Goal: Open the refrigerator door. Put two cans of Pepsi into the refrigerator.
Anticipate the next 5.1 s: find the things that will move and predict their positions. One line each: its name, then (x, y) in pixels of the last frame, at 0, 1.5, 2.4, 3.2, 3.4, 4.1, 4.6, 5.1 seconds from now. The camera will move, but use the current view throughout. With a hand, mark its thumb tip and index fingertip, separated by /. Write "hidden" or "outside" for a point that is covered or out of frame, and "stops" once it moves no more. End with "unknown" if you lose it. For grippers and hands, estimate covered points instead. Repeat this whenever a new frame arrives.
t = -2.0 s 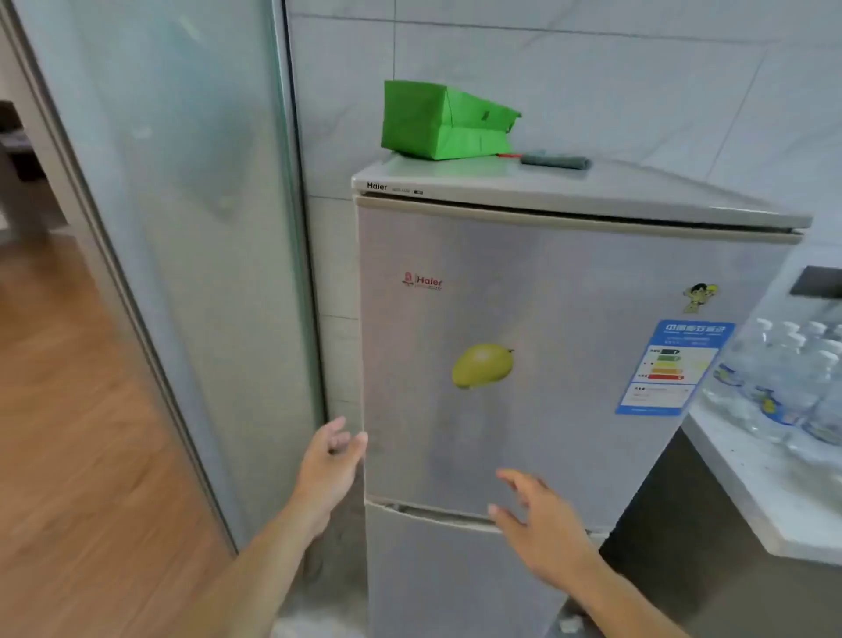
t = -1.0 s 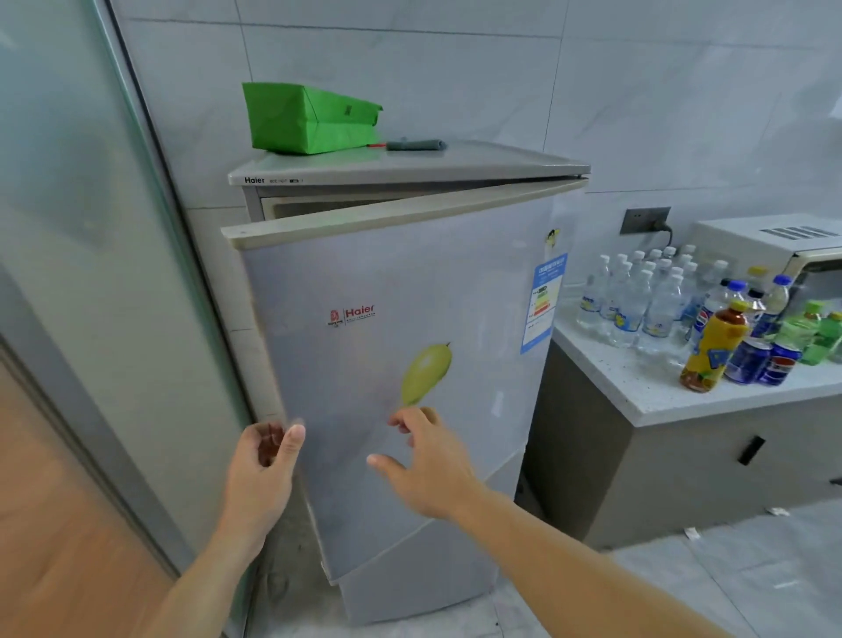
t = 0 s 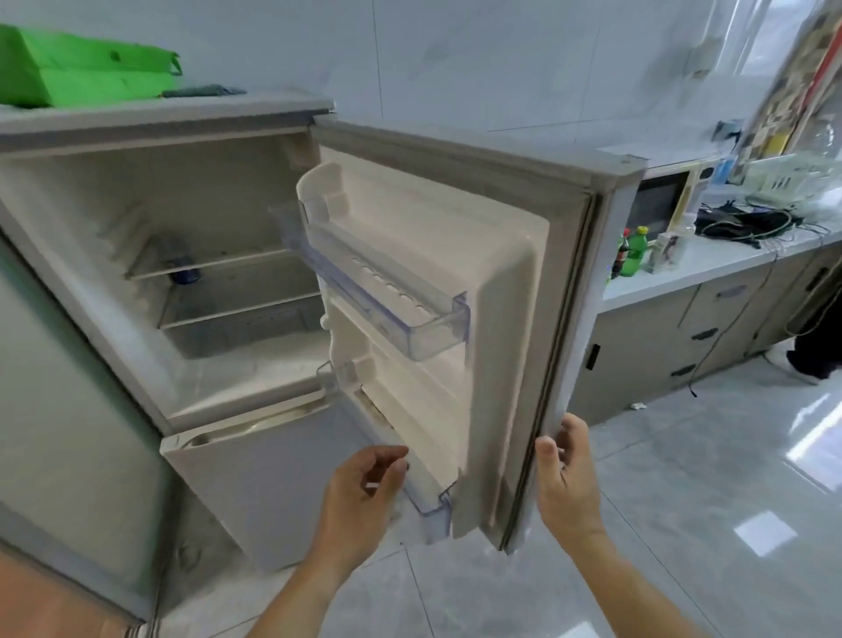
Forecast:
upper refrigerator door: (454, 335) (459, 289) stops
blue Pepsi can: (570, 277) (570, 277) (570, 277) (595, 308) (600, 347) (627, 609) outside (207, 511)
blue Pepsi can: (594, 277) (594, 277) (595, 273) (602, 290) (601, 318) (614, 505) (395, 527) (274, 446)
left hand: (401, 460)/(408, 451) (599, 289)/(605, 281) (589, 279)/(563, 252) (613, 291)/(586, 292) (611, 323)/(587, 333) (633, 598)/(605, 573) (347, 609)/(342, 621) (180, 491)/(207, 487)
right hand: (540, 438)/(542, 424) (576, 243)/(570, 256) (599, 280)/(593, 252) (603, 291)/(598, 277) (601, 310)/(591, 301) (597, 476)/(598, 528) (367, 515)/(362, 515) (259, 426)/(259, 442)

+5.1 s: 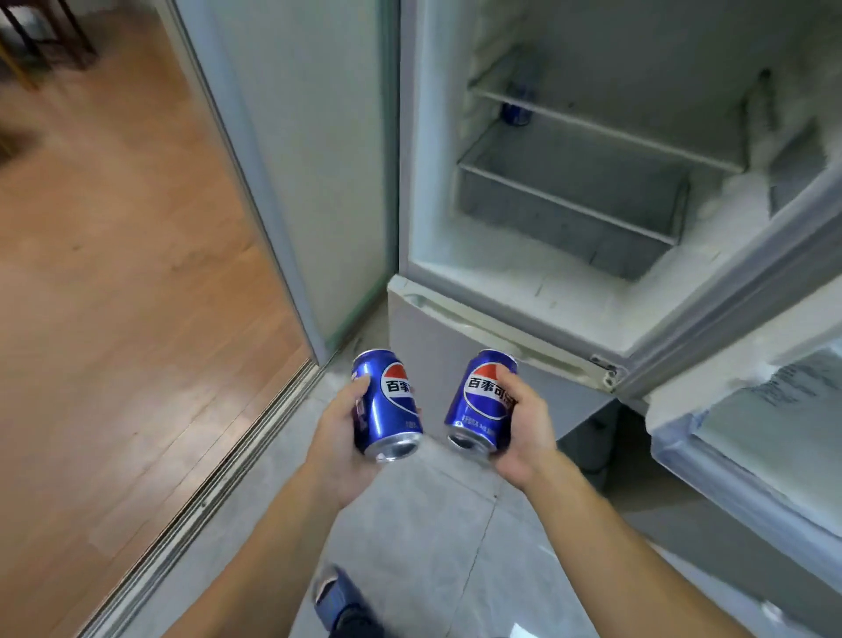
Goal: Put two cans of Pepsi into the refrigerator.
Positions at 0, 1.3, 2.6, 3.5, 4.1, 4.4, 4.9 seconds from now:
blue Pepsi can: (387, 405) (461, 172) (469, 164) (503, 134) (498, 123) stops
blue Pepsi can: (482, 403) (507, 131) (509, 95) (511, 91) hidden hidden hidden
left hand: (378, 383)/(400, 385) (483, 196)/(455, 155) (490, 185)/(463, 143) (475, 167)/(473, 162) (420, 218)/(424, 213) (417, 264)/(415, 274) (457, 421)/(437, 423)
right hand: (485, 373)/(471, 383) (492, 125)/(515, 108) (502, 118)/(497, 119) (482, 145)/(510, 131) (495, 148)/(491, 149) (484, 229)/(489, 246) (579, 499)/(581, 536)

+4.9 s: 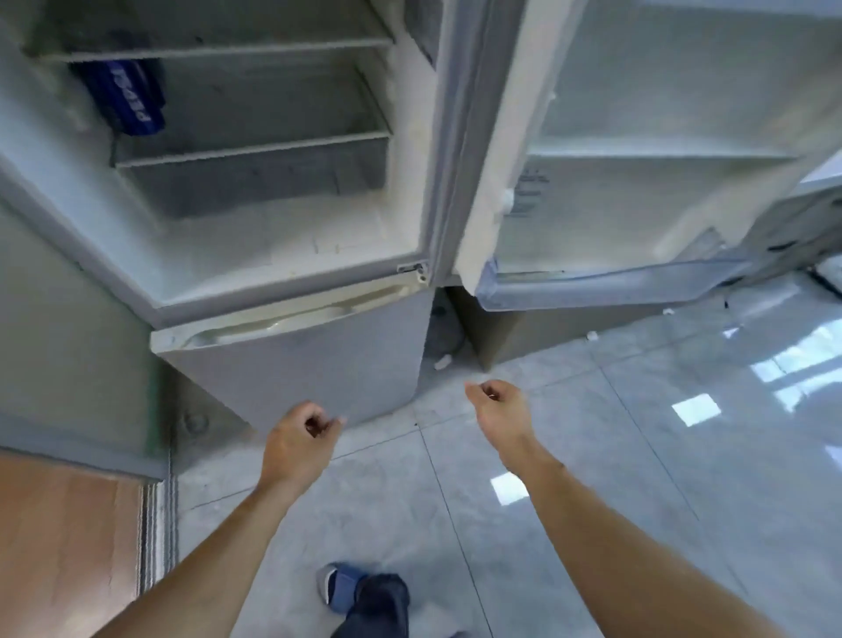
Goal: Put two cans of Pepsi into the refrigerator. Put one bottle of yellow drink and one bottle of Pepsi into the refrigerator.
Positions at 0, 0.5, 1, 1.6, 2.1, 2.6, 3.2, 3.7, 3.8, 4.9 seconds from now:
yellow iced tea bottle: hidden hidden hidden (656, 159) (656, 159) (656, 159) (656, 159) (656, 159) (656, 159) (704, 177)
clear Pepsi bottle with blue cap: hidden hidden hidden hidden (667, 122) (667, 122) (667, 122) (667, 122) (667, 122) (736, 146)
left hand: (337, 417)/(321, 436) (438, 575)/(429, 570) (515, 536)/(505, 530) (674, 460)/(663, 457) (678, 418)/(670, 418) (722, 317)/(723, 317) (745, 260)/(738, 260) (741, 161)/(725, 157) (744, 138)/(723, 135) (774, 146)/(729, 151)
right hand: (469, 386)/(489, 411) outside outside outside outside outside (804, 243)/(804, 250) (772, 156)/(763, 151) (767, 128)/(752, 116) (783, 132)/(776, 97)

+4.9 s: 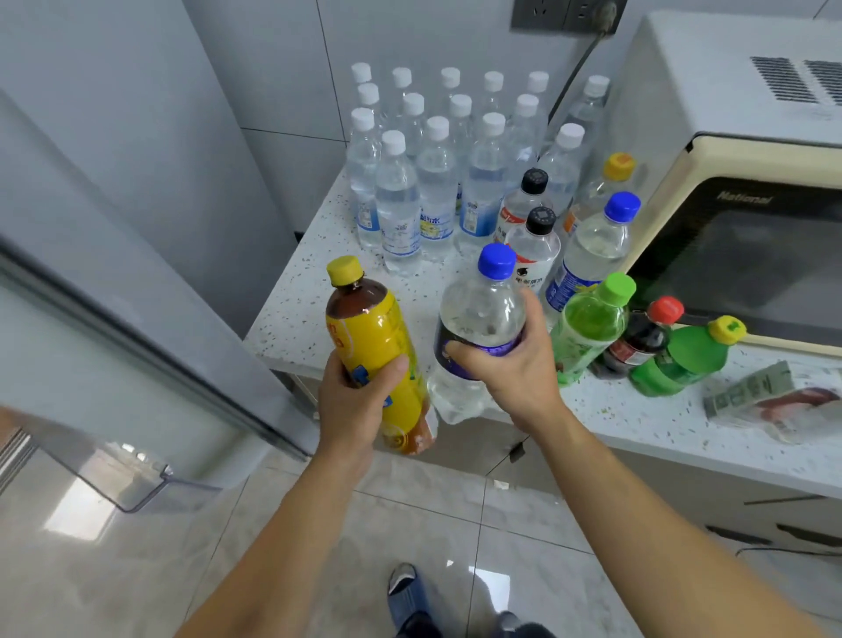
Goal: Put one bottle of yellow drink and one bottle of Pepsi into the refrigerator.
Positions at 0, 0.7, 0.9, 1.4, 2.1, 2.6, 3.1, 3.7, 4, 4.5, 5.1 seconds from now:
yellow iced tea bottle: (379, 358) outside outside outside outside outside outside outside outside outside outside
clear Pepsi bottle with blue cap: (476, 335) (464, 571) outside outside outside outside outside outside outside outside outside
left hand: (405, 363)/(378, 339) outside/(359, 591) outside outside outside outside outside outside outside outside outside
right hand: (450, 348)/(491, 288) (459, 514)/(416, 555) (362, 619)/outside outside outside outside outside outside outside outside outside

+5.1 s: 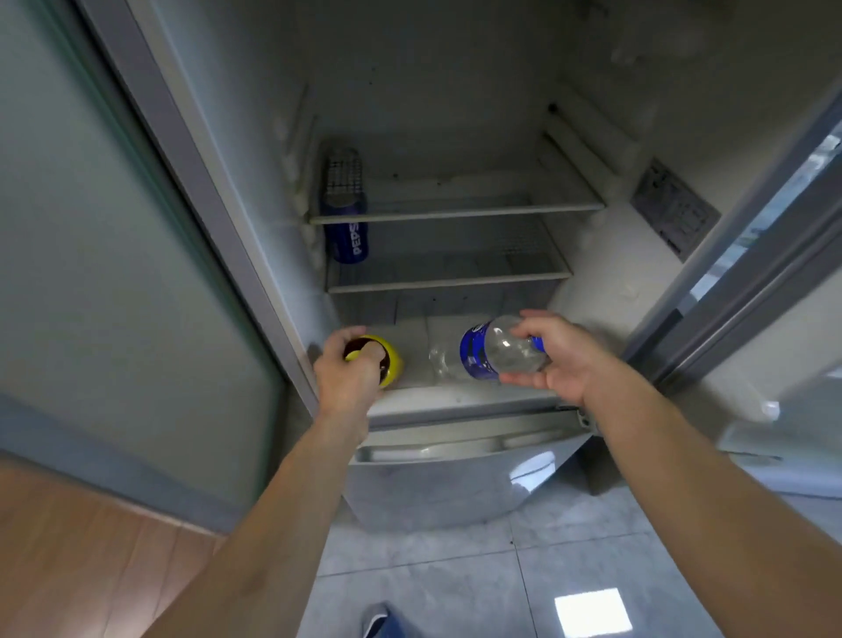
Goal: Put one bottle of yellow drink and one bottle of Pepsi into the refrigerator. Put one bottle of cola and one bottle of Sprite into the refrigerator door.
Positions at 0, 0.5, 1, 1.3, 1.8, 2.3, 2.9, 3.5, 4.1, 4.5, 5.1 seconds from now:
yellow iced tea bottle: (372, 360) (397, 427) (409, 321) (392, 265) (392, 224) (391, 212) (401, 227) hidden hidden hidden hidden
clear Pepsi bottle with blue cap: (487, 351) (506, 420) (495, 329) (456, 274) (434, 230) (434, 218) (445, 226) hidden hidden hidden hidden
left hand: (374, 346)/(368, 327) (395, 430)/(404, 446) (408, 343)/(396, 360) (411, 283)/(385, 296) (397, 278)/(389, 236) (399, 276)/(390, 221) (469, 355)/(476, 349) outside outside outside outside
right hand: (508, 337)/(509, 319) (503, 426)/(509, 442) (494, 357)/(498, 366) (443, 295)/(470, 294) (422, 276)/(459, 229) (427, 265)/(459, 219) (517, 359)/(526, 378) outside outside outside outside

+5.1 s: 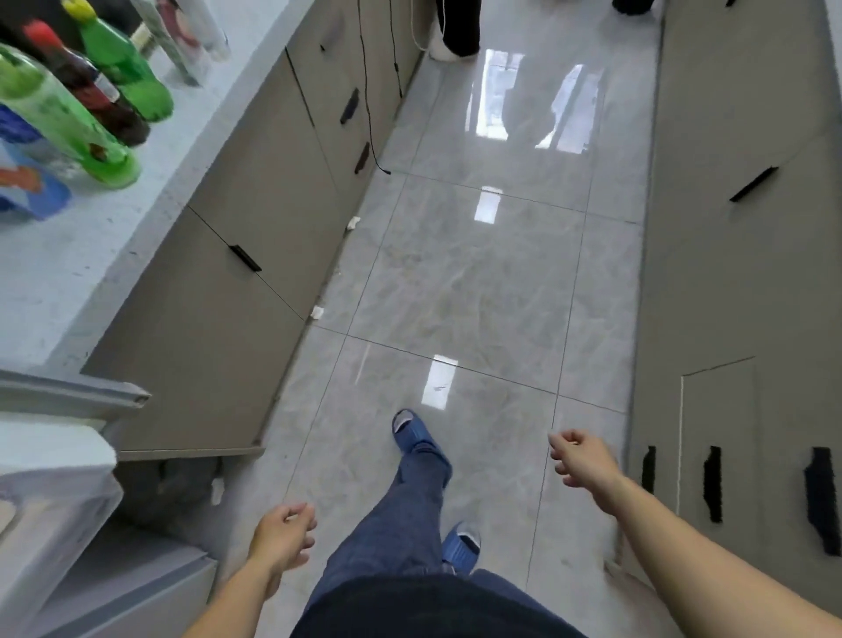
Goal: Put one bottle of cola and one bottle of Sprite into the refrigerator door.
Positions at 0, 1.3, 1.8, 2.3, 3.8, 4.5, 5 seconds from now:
small cola bottle with red cap: (89, 87) (89, 87) (89, 87) (89, 87) (130, 124) (177, 390) outside
small green Sprite bottle with yellow cap: (122, 63) (122, 63) (122, 63) (122, 63) (179, 97) (195, 305) outside
left hand: (306, 509)/(307, 513) (247, 291)/(251, 291) outside (68, 96)/(12, 93) (129, 90)/(119, 115) (131, 381)/(176, 374) outside
right hand: (551, 440)/(553, 451) (333, 179)/(341, 181) (59, 63)/(55, 59) (18, 56)/outside (165, 103)/(169, 88) (185, 314)/(175, 311) outside

